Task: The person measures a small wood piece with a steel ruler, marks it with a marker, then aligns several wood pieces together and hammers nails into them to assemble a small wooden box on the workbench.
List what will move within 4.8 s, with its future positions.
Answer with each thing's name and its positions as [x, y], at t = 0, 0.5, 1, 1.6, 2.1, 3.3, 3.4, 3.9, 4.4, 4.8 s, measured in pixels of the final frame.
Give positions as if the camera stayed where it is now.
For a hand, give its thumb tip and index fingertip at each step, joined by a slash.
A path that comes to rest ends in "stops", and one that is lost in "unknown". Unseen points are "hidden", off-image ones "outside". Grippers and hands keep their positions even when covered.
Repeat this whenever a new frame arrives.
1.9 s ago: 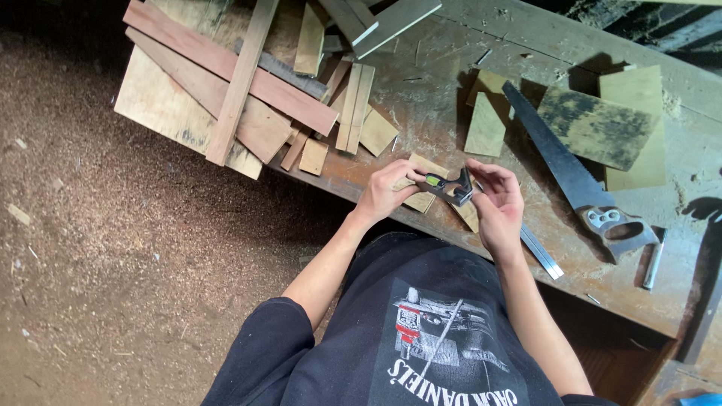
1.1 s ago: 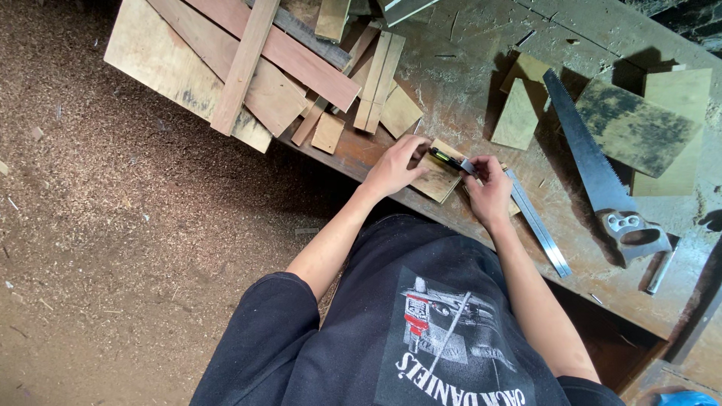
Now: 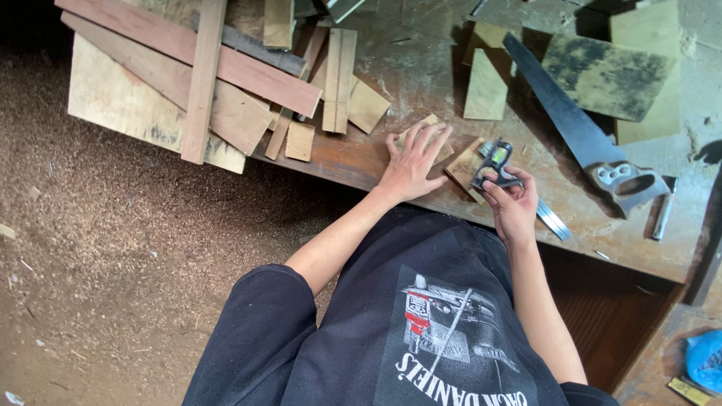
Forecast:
combination square with steel ruler: [521, 192] [532, 194] [545, 166] [538, 162] [531, 159] stops
small plywood square with nail holes: [426, 140] [429, 151] [429, 151] hidden hidden [447, 161] [449, 160] [451, 162] [452, 166] [466, 160]
small plywood square with one stained face: [469, 169] [495, 185] [495, 183] [431, 143] [431, 145] [427, 147] [428, 146] [436, 147] [442, 151] [442, 155]
left hand: [444, 182]/[445, 128] [469, 186]/[505, 135] [464, 205]/[481, 146] [429, 175]/[400, 118] [429, 181]/[406, 127] [420, 159]/[429, 141] [420, 158]/[429, 141] [424, 155]/[433, 144] [430, 159]/[440, 146] [439, 195]/[428, 132]
right hand: [490, 184]/[508, 168] [518, 193]/[534, 175] [538, 175]/[550, 161] [496, 163]/[511, 152] [477, 167]/[509, 147] [461, 169]/[462, 126] [461, 169]/[462, 126] [465, 162]/[467, 129] [464, 166]/[471, 133] [454, 186]/[480, 128]

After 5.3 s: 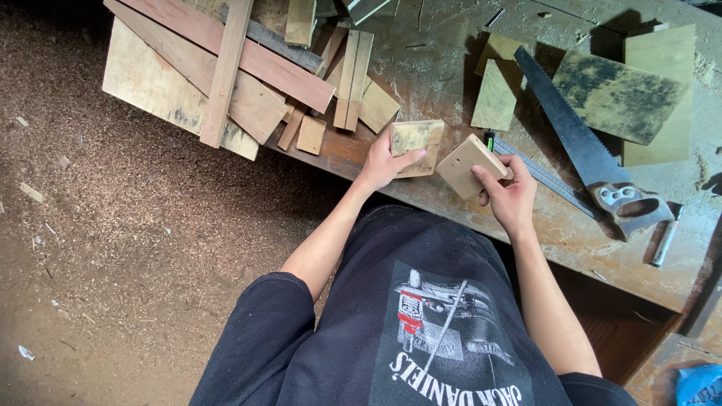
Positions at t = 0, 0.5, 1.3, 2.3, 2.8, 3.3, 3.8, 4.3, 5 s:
small plywood square with nail holes: [469, 167] [452, 151] [443, 149] [451, 157] [448, 162] [449, 163] [449, 166] stops
small plywood square with one stained face: [416, 148] [422, 138] [405, 131] [414, 146] [411, 153] [416, 155] [418, 157] [411, 170] [410, 171]
left hand: [423, 156]/[413, 132] [418, 154]/[411, 135] [408, 148]/[416, 118] [410, 162]/[425, 124] [417, 171]/[429, 133] [420, 165]/[429, 138] [423, 163]/[432, 141] [432, 154]/[438, 148] [430, 157]/[436, 153]
right hand: [477, 170]/[487, 166] [463, 164]/[472, 160] [446, 175]/[462, 169] [444, 166]/[459, 156] [442, 172]/[445, 148] [444, 173]/[445, 146] [445, 177]/[445, 151] [443, 179]/[444, 153] [444, 178]/[443, 157]

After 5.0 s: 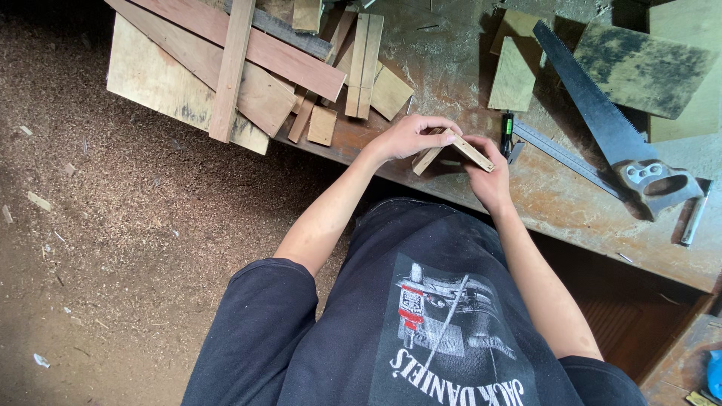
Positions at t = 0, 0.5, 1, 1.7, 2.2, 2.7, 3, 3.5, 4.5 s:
small plywood square with nail holes: [473, 153] [471, 153] [471, 153] [453, 132] [439, 130] [442, 132] [439, 135] stops
left hand: [452, 140]/[457, 135] [452, 142]/[457, 134] [451, 145]/[457, 133] [422, 138]/[432, 120] [408, 131]/[418, 116] [409, 135]/[415, 122] [407, 145]/[411, 128] stops
right hand: [465, 162]/[464, 139] [464, 161]/[476, 132] [464, 158]/[468, 146] [470, 145]/[465, 125] [457, 139]/[456, 122] [463, 141]/[460, 119] stops

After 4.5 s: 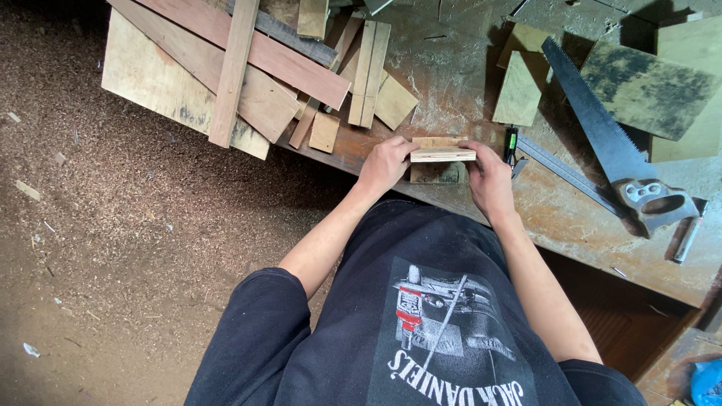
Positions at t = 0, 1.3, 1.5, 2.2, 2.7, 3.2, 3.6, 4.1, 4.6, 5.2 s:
small plywood square with nail holes: [442, 152] [443, 147] [444, 146] [446, 147] [447, 146] [471, 158] [473, 157] [484, 157] [468, 147] [465, 151]
small plywood square with one stained face: [437, 170] [437, 170] [437, 170] [437, 170] [437, 170] [437, 170] [437, 170] [460, 177] [469, 173] [501, 159]
left hand: [408, 163]/[416, 146] [409, 150]/[416, 133] [408, 151]/[416, 134] [410, 153]/[417, 136] [412, 152]/[420, 136] [434, 159]/[444, 144] [443, 178]/[454, 128] [470, 162]/[484, 147] [458, 156]/[471, 135] [452, 160]/[454, 147]
right hand: [469, 160]/[464, 143] [467, 156]/[463, 135] [467, 156]/[464, 134] [469, 156]/[469, 135] [472, 157]/[471, 135] [496, 168]/[497, 147] [496, 173]/[511, 147] [461, 179]/[497, 168] [470, 174]/[489, 165] [479, 180]/[513, 155]

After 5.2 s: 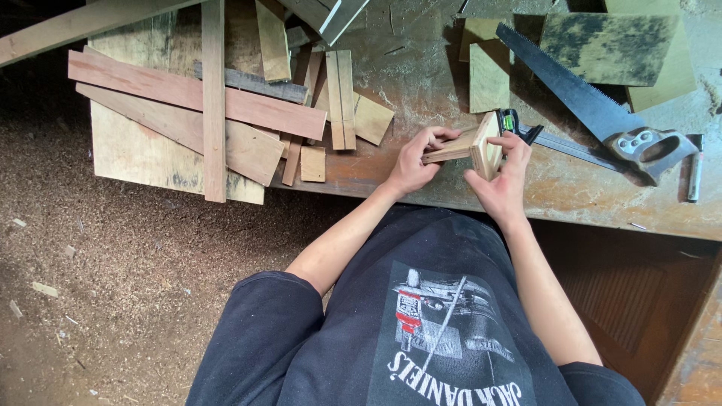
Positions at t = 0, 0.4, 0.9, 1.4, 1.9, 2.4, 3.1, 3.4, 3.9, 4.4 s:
small plywood square with nail holes: [450, 148] [436, 165] [444, 170] [477, 165] [488, 162] [485, 160] [485, 160] [485, 160] hidden hidden
small plywood square with one stained face: [486, 147] [460, 160] [474, 168] [501, 167] [508, 169] [502, 167] [499, 166] [500, 167] [504, 168] [507, 170]
left hand: [440, 159]/[438, 147] [441, 196]/[447, 139] [444, 203]/[461, 134] [479, 198]/[503, 126] [486, 197]/[517, 127] [476, 202]/[498, 116] [398, 125]/[396, 125] [420, 135]/[404, 129] [508, 153]/[515, 111] [487, 203]/[530, 129]
right hand: [471, 172]/[497, 140] [455, 196]/[460, 157] [479, 203]/[469, 172] [501, 204]/[500, 160] [513, 203]/[513, 162] [510, 203]/[502, 160] [508, 205]/[500, 162] [511, 204]/[504, 163] [518, 207]/[513, 163] [533, 208]/[531, 156]

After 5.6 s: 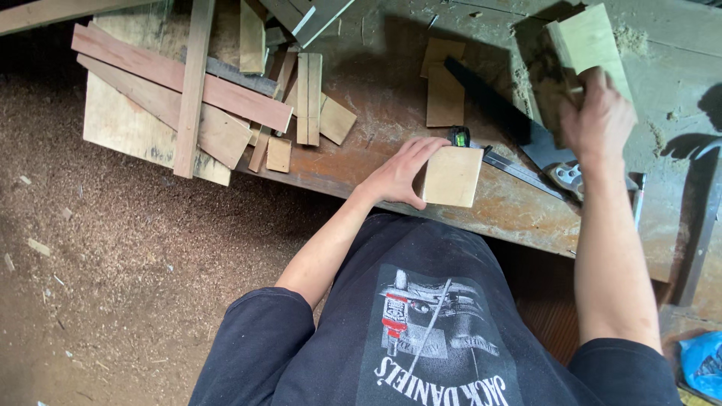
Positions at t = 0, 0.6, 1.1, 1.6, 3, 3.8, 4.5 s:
small plywood square with one stained face: [452, 176] [493, 178] [435, 164] [412, 163] [405, 164] stops
larger board with black mold stains: [561, 77] [530, 161] [452, 168] [435, 161] [433, 165] [428, 163] [449, 175]
left hand: [421, 205]/[446, 142] [456, 207]/[491, 142] [410, 198]/[427, 128] [388, 195]/[401, 128] [385, 200]/[393, 129] [384, 202]/[387, 125] [385, 200]/[396, 130]
right hand: [562, 99]/[586, 90] [522, 196]/[537, 187] [453, 195]/[466, 177] [420, 196]/[443, 166] [426, 200]/[438, 165] [413, 181]/[433, 148] [455, 187]/[476, 170]

